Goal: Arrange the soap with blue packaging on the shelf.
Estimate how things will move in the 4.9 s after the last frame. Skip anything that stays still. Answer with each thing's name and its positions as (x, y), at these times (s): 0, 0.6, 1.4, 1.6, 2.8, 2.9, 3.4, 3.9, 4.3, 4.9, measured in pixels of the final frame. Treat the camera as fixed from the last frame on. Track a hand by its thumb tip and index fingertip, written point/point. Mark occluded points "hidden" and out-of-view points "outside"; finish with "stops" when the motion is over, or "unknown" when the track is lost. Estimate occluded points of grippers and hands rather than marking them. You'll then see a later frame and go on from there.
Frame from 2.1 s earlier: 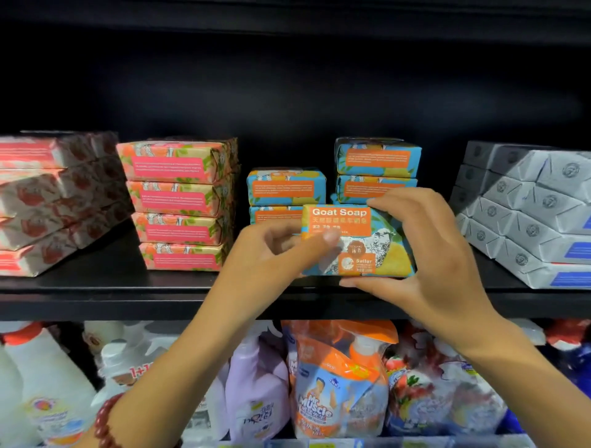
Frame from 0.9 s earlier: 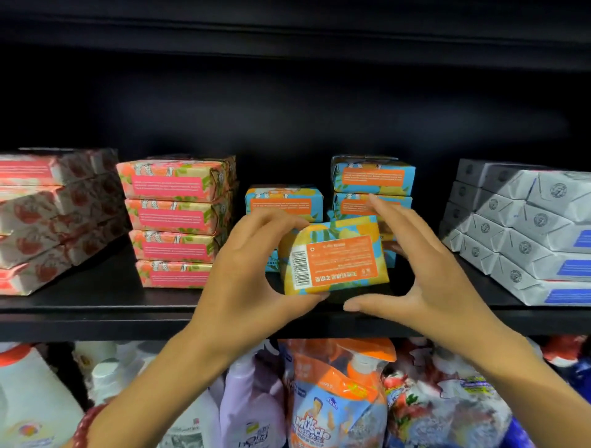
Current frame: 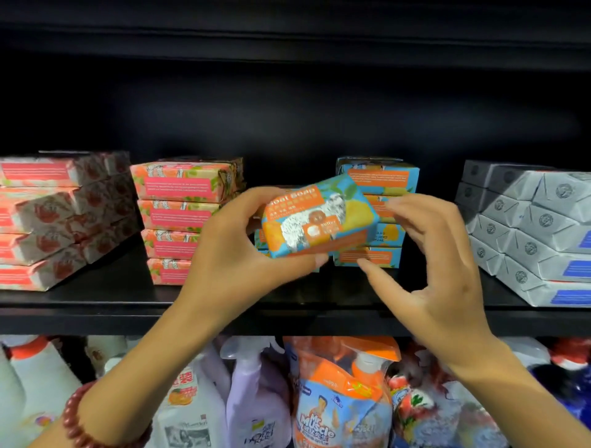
blue and orange goat soap bar: (319, 217) (307, 167) (300, 177) (299, 176) (291, 175) stops
blue and orange goat soap bar: (379, 177) (379, 177) (379, 177) (379, 177) (376, 223) (362, 235) (334, 252) (328, 254) (329, 262) (296, 285)
left hand: (329, 259)/(301, 194) (316, 176)/(279, 152) (267, 197)/(271, 166) (265, 207)/(270, 174) (310, 229)/(319, 239) (325, 218)/(334, 236) (322, 264)/(308, 224) (327, 299)/(309, 228) (329, 295)/(306, 214) (307, 309)/(275, 249)
right hand: (363, 256)/(379, 208) (327, 318)/(327, 287) (335, 315)/(335, 297) (334, 317)/(335, 299) (387, 230)/(394, 214) (368, 243)/(375, 228) (338, 270)/(342, 222) (332, 290)/(348, 210) (336, 271)/(351, 235) (345, 329)/(344, 285)

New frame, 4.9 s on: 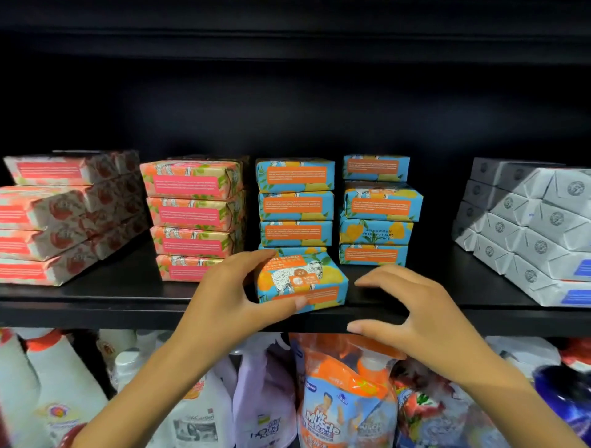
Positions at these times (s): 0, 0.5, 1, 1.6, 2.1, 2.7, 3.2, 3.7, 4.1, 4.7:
blue and orange goat soap bar: (301, 281) (305, 276) (295, 265) stops
blue and orange goat soap bar: (382, 202) (382, 202) (382, 202) (382, 202) (389, 218) (361, 257) (360, 263) (354, 262) (346, 266) (314, 241)
left hand: (313, 305)/(281, 246) (311, 293)/(298, 272) (291, 283)/(288, 260) (326, 292)/(313, 285) (329, 295)/(321, 286) (347, 271)/(334, 238) (358, 302)/(342, 233) (336, 283)/(342, 234) (340, 301)/(323, 237) (314, 256)/(282, 214)
right hand: (350, 326)/(349, 283) (353, 322)/(355, 299) (352, 323)/(354, 299) (393, 227)/(396, 195) (401, 232)/(402, 206) (366, 274)/(383, 201) (386, 264)/(373, 246) (352, 281)/(357, 226) (371, 273)/(366, 250) (358, 320)/(352, 282)

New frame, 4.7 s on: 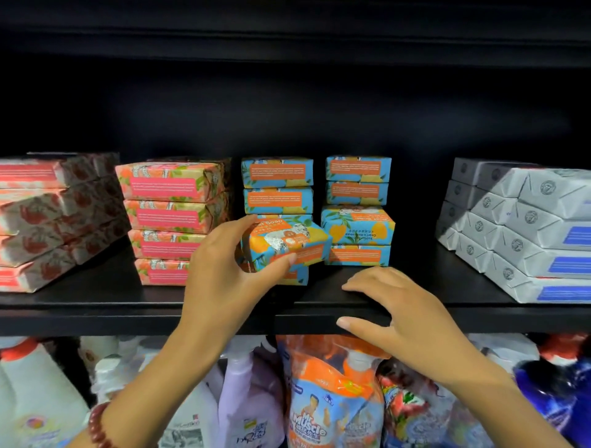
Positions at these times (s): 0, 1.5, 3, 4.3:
blue and orange goat soap bar: (289, 243) (261, 252) stops
blue and orange goat soap bar: (358, 226) (363, 239) (318, 269) (289, 218)
left hand: (294, 257)/(263, 216) (301, 293)/(292, 301) (325, 294)/(305, 224) (293, 237)/(258, 198)
right hand: (338, 321)/(334, 283) (374, 254)/(377, 225) (337, 296)/(355, 206) (329, 324)/(338, 299)

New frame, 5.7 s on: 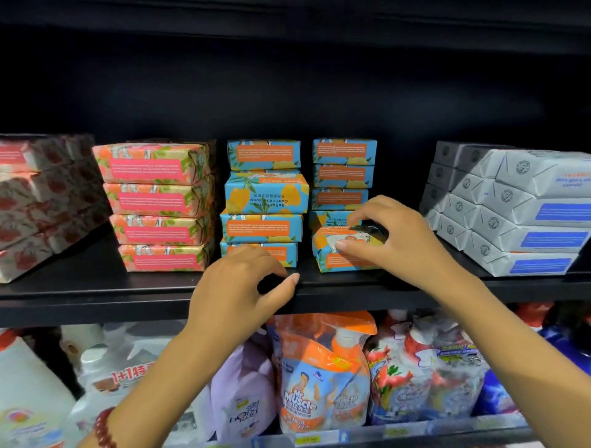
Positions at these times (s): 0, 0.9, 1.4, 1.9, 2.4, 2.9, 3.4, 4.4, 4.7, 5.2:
blue and orange goat soap bar: (349, 248) (315, 254) (317, 229) (308, 230) (328, 229) (283, 167) (279, 162) (267, 162) stops
blue and orange goat soap bar: (344, 151) (344, 151) (344, 151) (344, 151) (344, 151) (344, 151) (344, 151) (345, 152) (353, 154) (345, 224)
left hand: (299, 273)/(284, 282) (309, 252)/(298, 233) (298, 232)/(285, 193) (318, 259)/(284, 183) (315, 260)/(285, 179) (293, 194)/(258, 143) (270, 162)/(257, 140) (316, 274)/(305, 283) (317, 275)/(306, 284) (323, 226)/(330, 239)
right hand: (335, 243)/(343, 221) (300, 271)/(319, 216) (314, 243)/(326, 207) (309, 280)/(344, 167) (340, 237)/(351, 208) (323, 270)/(331, 242) (312, 294)/(316, 278) (362, 177)/(361, 147) (361, 169)/(372, 165) (360, 246)/(375, 224)

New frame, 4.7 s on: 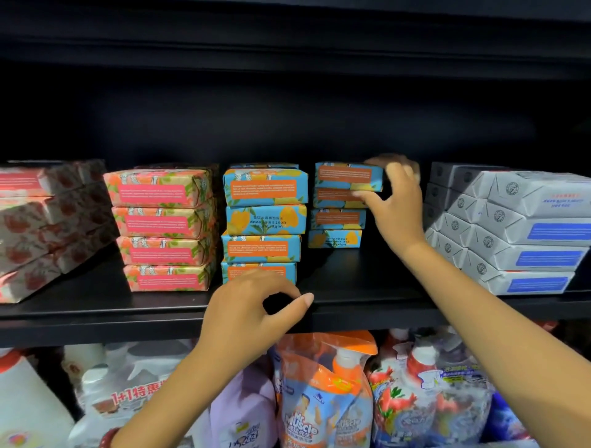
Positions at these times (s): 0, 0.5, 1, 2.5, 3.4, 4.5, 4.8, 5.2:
blue and orange goat soap bar: (348, 176) (335, 247) (329, 262) (249, 295) (259, 280) (264, 282) stops
blue and orange goat soap bar: (341, 198) (341, 198) (341, 198) (341, 198) (341, 198) (340, 194) (344, 199) (354, 232)
left hand: (313, 295)/(304, 303) (317, 248)/(326, 260) (329, 296)/(307, 223) (254, 318)/(250, 269) (270, 299)/(265, 275) (325, 319)/(310, 308) (325, 320)/(310, 309) (304, 258)/(311, 264)
right hand: (357, 190)/(368, 186) (354, 266)/(367, 246) (337, 274)/(334, 237) (319, 313)/(328, 288) (322, 317)/(327, 296) (342, 212)/(346, 199) (344, 212)/(344, 189) (370, 247)/(372, 220)

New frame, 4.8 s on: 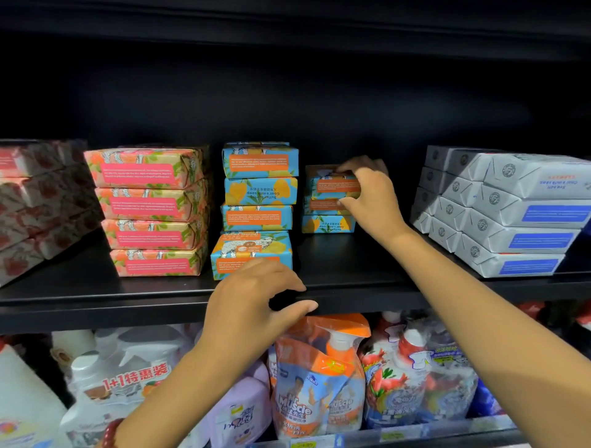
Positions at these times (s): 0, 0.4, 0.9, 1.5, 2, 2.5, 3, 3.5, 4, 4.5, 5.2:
blue and orange goat soap bar: (339, 183) (350, 214) (310, 232) (326, 236) (324, 235) (303, 243) (268, 231) (258, 228) stops
blue and orange goat soap bar: (328, 206) (328, 206) (328, 206) (328, 206) (328, 206) (328, 206) (328, 206) (328, 206) (328, 206) (329, 207) (354, 231)
left hand: (320, 303)/(305, 293) (299, 240)/(306, 247) (300, 241)/(297, 218) (320, 268)/(306, 212) (318, 259)/(304, 196) (296, 265)/(271, 203) (270, 229)/(243, 200) (263, 240)/(251, 222) (342, 280)/(333, 266) (348, 287)/(338, 281) (321, 227)/(339, 252)
right hand: (339, 196)/(339, 173) (366, 230)/(368, 202) (335, 248)/(353, 195) (349, 242)/(334, 212) (331, 249)/(337, 205) (318, 254)/(326, 223) (317, 311)/(309, 269) (318, 309)/(310, 267) (332, 213)/(336, 191) (345, 217)/(334, 187) (376, 236)/(383, 211)

